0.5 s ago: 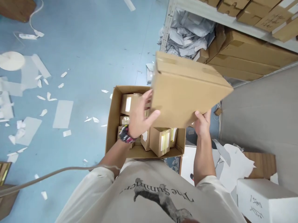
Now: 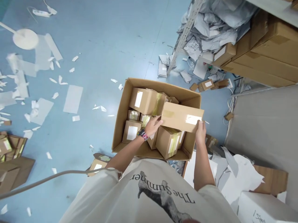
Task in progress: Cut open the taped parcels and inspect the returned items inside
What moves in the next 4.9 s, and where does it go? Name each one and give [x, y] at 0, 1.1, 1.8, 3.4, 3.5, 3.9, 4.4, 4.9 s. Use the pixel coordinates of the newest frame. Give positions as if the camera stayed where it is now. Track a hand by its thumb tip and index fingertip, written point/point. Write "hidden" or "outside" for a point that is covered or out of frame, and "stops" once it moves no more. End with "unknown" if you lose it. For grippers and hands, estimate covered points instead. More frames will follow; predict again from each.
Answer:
flat plain cardboard box: [183, 117] [183, 119] [183, 119] [211, 157] [210, 157] [265, 210] [251, 210] [254, 215]
cardboard parcel with yellow tape and white label: [148, 102] [141, 103] [138, 131] [145, 117] stops
left hand: [161, 120]/[160, 113] [143, 105]/[141, 100] [128, 143]/[124, 133] [184, 156]/[190, 136] unknown
right hand: [201, 122]/[197, 121] [154, 107]/[159, 106] [141, 147]/[144, 141] [216, 191]/[210, 171] [220, 204]/[210, 181] [229, 222]/[222, 204] [211, 217]/[214, 213] outside

